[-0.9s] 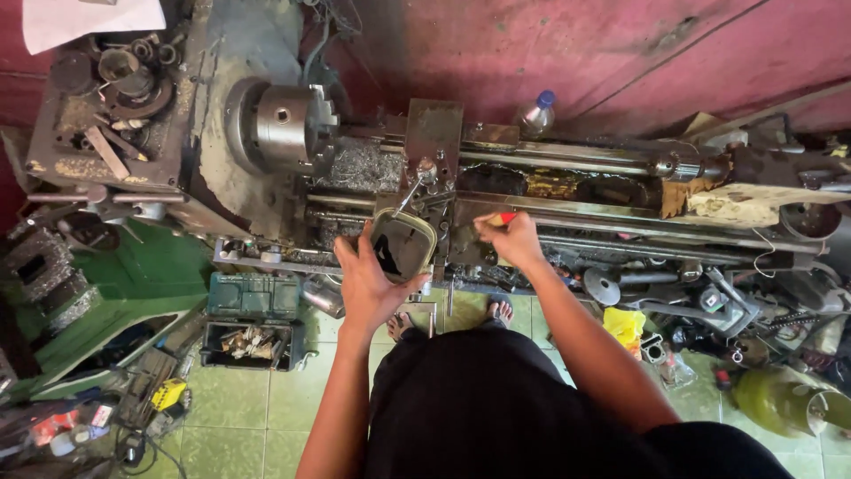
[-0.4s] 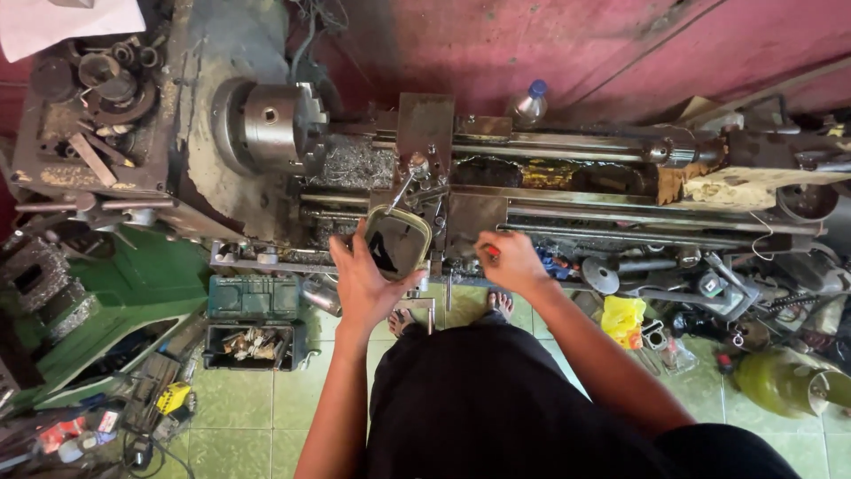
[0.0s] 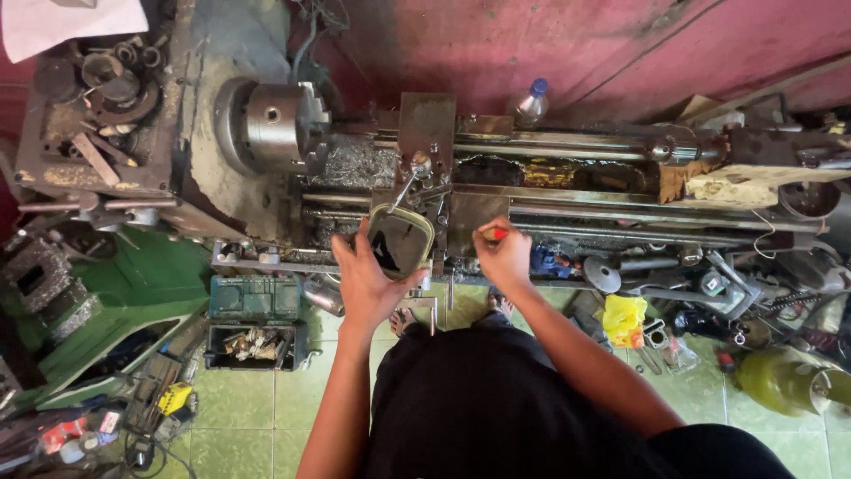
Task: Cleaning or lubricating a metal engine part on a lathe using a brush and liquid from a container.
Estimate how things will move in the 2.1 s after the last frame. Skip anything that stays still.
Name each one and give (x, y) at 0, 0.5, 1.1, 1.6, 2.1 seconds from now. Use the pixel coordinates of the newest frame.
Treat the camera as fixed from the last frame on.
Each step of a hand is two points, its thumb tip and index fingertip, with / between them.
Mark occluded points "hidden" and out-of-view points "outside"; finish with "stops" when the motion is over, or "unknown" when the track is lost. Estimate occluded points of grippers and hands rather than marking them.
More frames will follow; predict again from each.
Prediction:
small red-handled brush: (493, 234) (488, 230) (468, 239) (477, 226) (466, 222)
right hand: (473, 236)/(477, 236) (482, 240)/(480, 235) (470, 240)/(456, 233) (473, 227)/(467, 228) (474, 220)/(460, 220)

